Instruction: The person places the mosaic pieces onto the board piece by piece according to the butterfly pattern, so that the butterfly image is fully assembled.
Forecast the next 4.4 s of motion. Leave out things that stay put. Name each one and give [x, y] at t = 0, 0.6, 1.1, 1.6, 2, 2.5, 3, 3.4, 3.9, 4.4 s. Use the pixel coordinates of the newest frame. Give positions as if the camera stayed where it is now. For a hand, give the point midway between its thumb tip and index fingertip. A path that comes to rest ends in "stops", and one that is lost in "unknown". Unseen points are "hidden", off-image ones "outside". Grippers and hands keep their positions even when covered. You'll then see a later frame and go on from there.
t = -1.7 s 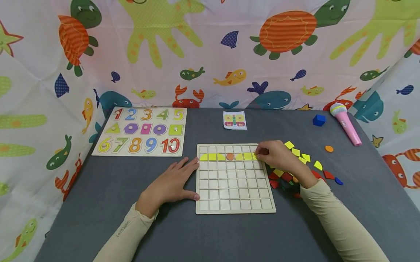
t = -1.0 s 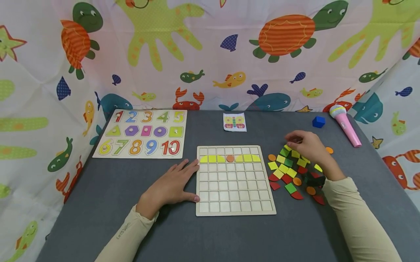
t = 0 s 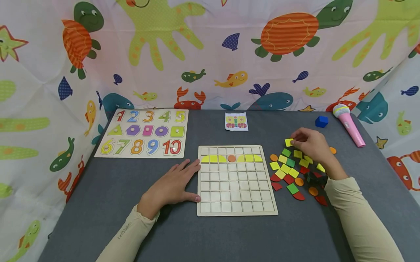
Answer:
yellow square tile: [289, 143] [262, 149] [235, 154] [214, 160] [206, 166] stops
right hand: [290, 140] [265, 146] [238, 153] [218, 159] [211, 163] [209, 164] [208, 165] [209, 166] [218, 165] [249, 157]

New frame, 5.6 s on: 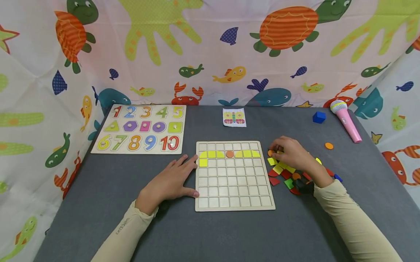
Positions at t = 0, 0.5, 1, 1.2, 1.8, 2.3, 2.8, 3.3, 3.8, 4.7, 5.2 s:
orange round tile: [271, 153] [268, 152] [250, 154] [242, 155] [220, 159] [212, 163] stops
yellow square tile: [272, 162] [272, 162] [272, 162] [272, 162] [272, 162] [272, 162] [272, 162] hidden hidden [272, 161] [266, 156]
right hand: [270, 153] [268, 151] [252, 152] [244, 152] [221, 158] [214, 160] [212, 162] [228, 156] [256, 153] [272, 161] [268, 154]

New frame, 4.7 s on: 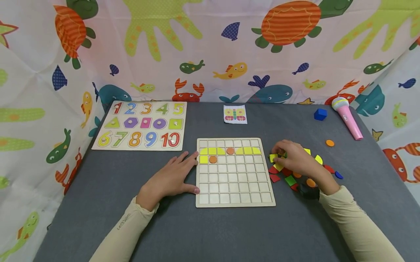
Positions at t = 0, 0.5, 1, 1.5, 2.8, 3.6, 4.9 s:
yellow square tile: [273, 158] [266, 153] [245, 152] [227, 157] [221, 159] stops
right hand: [273, 157] [269, 151] [249, 150] [230, 154] [223, 158] [243, 153] [284, 143]

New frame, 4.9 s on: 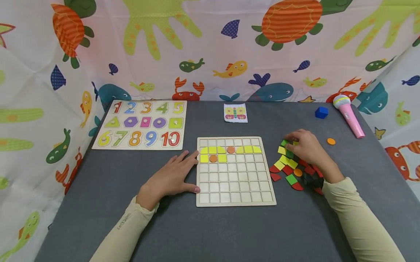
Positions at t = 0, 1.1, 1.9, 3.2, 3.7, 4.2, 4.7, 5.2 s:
green square tile: [285, 143] [266, 141] [236, 152] [230, 158] stops
yellow square tile: [282, 151] [282, 151] [282, 151] [282, 151] [282, 151] [282, 151] [282, 149] [267, 147]
right hand: [285, 142] [268, 139] [238, 150] [234, 157] [258, 151] [277, 149] [279, 149] [267, 144]

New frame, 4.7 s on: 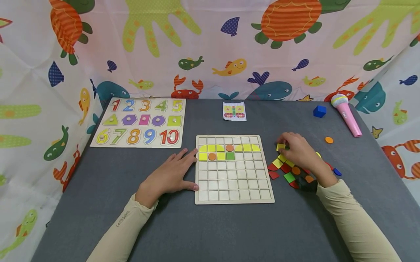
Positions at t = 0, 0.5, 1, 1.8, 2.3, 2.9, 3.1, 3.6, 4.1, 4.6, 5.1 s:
yellow square tile: [281, 147] [265, 145] [247, 148] [239, 156] stops
right hand: [278, 147] [266, 143] [249, 145] [239, 153] [239, 155] [244, 154] [252, 148] [279, 138] [295, 140] [316, 138] [326, 141]

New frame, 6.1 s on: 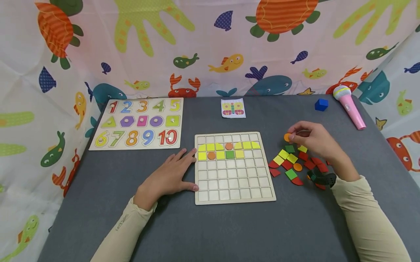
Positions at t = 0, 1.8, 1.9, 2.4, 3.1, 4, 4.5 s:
orange round tile: [288, 138] [248, 154] stops
yellow square tile: [296, 139] [296, 139] [296, 139] [296, 139] [296, 139] [269, 143] [260, 151]
right hand: [289, 136] [254, 150] [258, 146] [287, 133] [296, 137] [272, 140] [261, 149]

